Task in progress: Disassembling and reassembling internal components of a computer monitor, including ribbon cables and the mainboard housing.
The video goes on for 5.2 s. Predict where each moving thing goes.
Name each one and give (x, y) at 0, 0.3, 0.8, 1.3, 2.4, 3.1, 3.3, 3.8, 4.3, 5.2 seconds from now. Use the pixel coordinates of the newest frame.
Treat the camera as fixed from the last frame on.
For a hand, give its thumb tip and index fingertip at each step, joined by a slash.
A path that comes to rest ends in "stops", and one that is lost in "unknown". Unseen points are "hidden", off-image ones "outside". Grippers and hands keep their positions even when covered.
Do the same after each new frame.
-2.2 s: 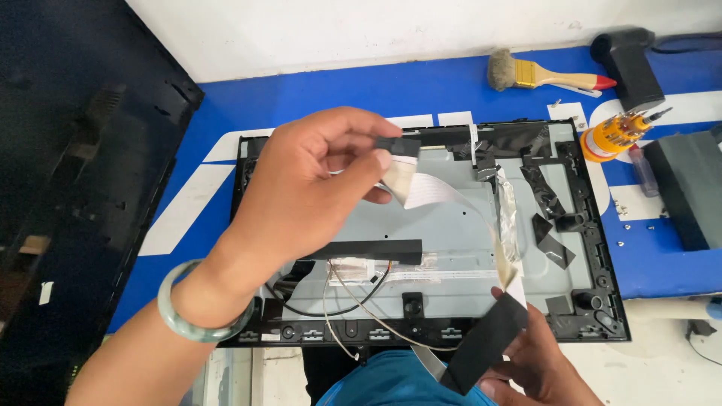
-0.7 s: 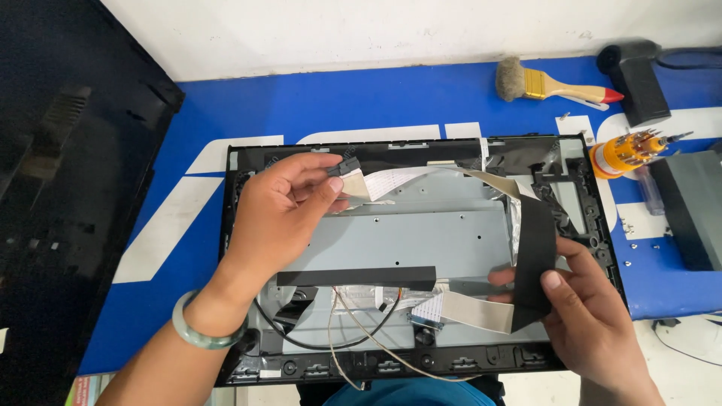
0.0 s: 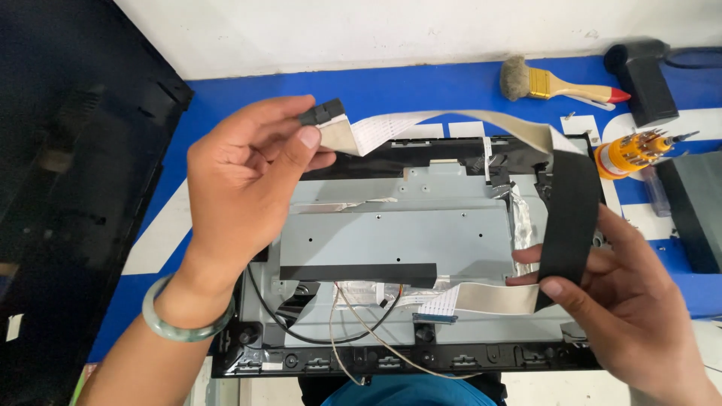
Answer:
white flat ribbon cable with black tape: (555, 152) (574, 118) (550, 141) (594, 166) outside (688, 242) stops
left hand: (313, 137)/(311, 105) (317, 119)/(315, 90) (344, 133)/(344, 106) (416, 196)/(439, 183) (695, 92)/(707, 71) (633, 110)/(643, 100) (611, 125)/(626, 121) (343, 293)/(364, 199) (325, 288)/(343, 208) (358, 287)/(376, 203)
right hand: (551, 287)/(573, 202) (563, 254)/(593, 167) (550, 250)/(560, 178) (634, 230)/(640, 190) outside outside outside (472, 301)/(452, 207) (448, 283)/(432, 203) (388, 287)/(376, 222)

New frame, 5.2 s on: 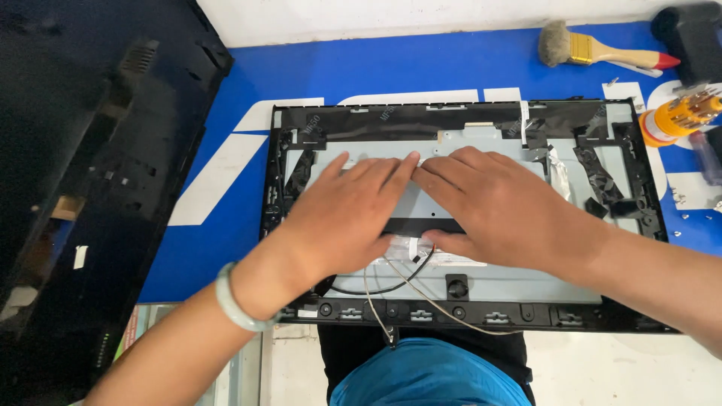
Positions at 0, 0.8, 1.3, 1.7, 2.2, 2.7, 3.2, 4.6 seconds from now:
left hand: (392, 242)/(415, 155) (400, 234)/(416, 214) (394, 216)/(411, 210) (329, 246)/(360, 187) (326, 232)/(347, 194) (329, 219)/(346, 213) (381, 242)/(391, 189) (409, 228)/(427, 211)
right hand: (423, 239)/(415, 171) (479, 252)/(471, 207) (445, 263)/(449, 220) (428, 246)/(426, 213) (394, 239)/(391, 210) (408, 206)/(378, 204) (438, 214)/(407, 197) (470, 232)/(482, 229)

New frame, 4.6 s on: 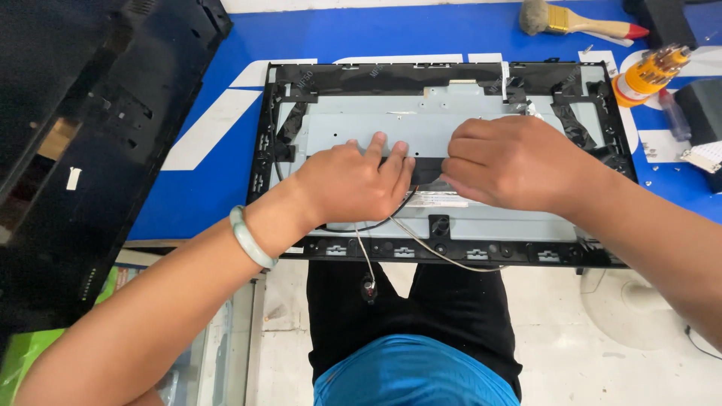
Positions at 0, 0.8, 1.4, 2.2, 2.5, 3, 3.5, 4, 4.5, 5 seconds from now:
left hand: (391, 178)/(408, 161) (386, 170)/(405, 162) (384, 160)/(384, 176) (397, 162)/(390, 183) (404, 184)/(378, 199) (408, 189)/(379, 197) (420, 195)/(386, 197) (412, 180)/(409, 173) (403, 176)/(403, 179) (396, 173)/(394, 176)
right hand: (445, 170)/(457, 169) (516, 195)/(514, 188) (499, 200)/(500, 162) (466, 161)/(461, 175) (464, 162)/(461, 171) (446, 159)/(456, 169) (455, 157)/(465, 169) (455, 160)/(466, 169) (460, 221)/(444, 210) (409, 184)/(420, 212)

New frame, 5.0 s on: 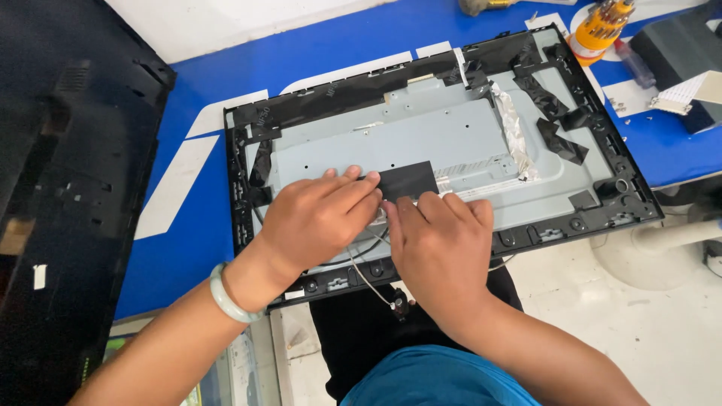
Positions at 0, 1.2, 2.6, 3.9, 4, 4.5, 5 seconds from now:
left hand: (372, 191)/(370, 194) (357, 192)/(371, 192) (357, 190)/(369, 191) (356, 183)/(366, 194) (358, 188)/(362, 195) (359, 190)/(367, 192) (375, 228)/(373, 203)
right hand: (387, 199)/(406, 224) (400, 208)/(398, 236) (392, 208)/(397, 229) (404, 175)/(410, 173) (411, 160)/(414, 172) (426, 160)/(432, 177) (433, 164)/(439, 178)

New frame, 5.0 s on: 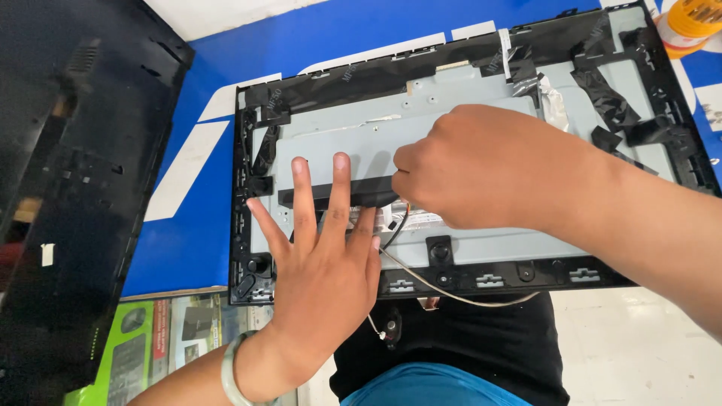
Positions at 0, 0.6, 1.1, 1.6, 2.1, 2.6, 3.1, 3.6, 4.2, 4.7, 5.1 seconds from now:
left hand: (373, 237)/(374, 209) (402, 208)/(387, 214) (398, 193)/(401, 218) (395, 195)/(397, 221) (387, 203)/(399, 222) (390, 197)/(409, 231) (388, 197)/(406, 232) (392, 189)/(405, 220) (386, 202)/(388, 204) (377, 209)/(383, 211) (336, 208)/(324, 173)
right hand: (451, 172)/(455, 190) (445, 169)/(461, 184) (451, 160)/(469, 181) (441, 164)/(457, 180) (463, 200)/(427, 173) (438, 181)/(435, 163) (427, 175)/(441, 163) (429, 179)/(441, 161) (430, 175)/(441, 163) (435, 182)/(440, 166) (436, 159)/(439, 168)

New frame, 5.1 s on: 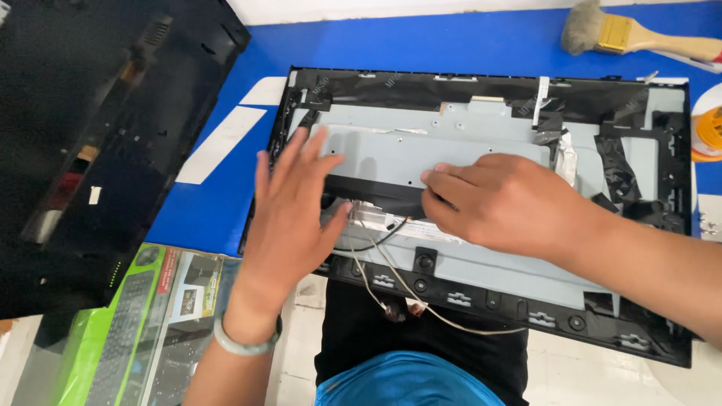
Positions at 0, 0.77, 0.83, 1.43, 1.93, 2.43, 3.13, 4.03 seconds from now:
gray metal mainboard housing: (426, 166) (419, 166) (419, 168) (414, 187) (407, 259) (400, 257) (349, 240) (333, 242)
left hand: (346, 203)/(343, 170) (335, 202)/(344, 112) (333, 203)/(347, 121) (325, 231)/(316, 156) (296, 238)/(303, 224) (300, 244)/(304, 224) (291, 240)/(309, 228) (287, 250)/(305, 237)
right hand: (442, 184)/(442, 192) (510, 204)/(524, 105) (512, 208)/(520, 118) (493, 261)/(513, 181) (521, 319)/(553, 284) (492, 330)/(524, 276) (376, 279)/(378, 244) (343, 262)/(363, 253)

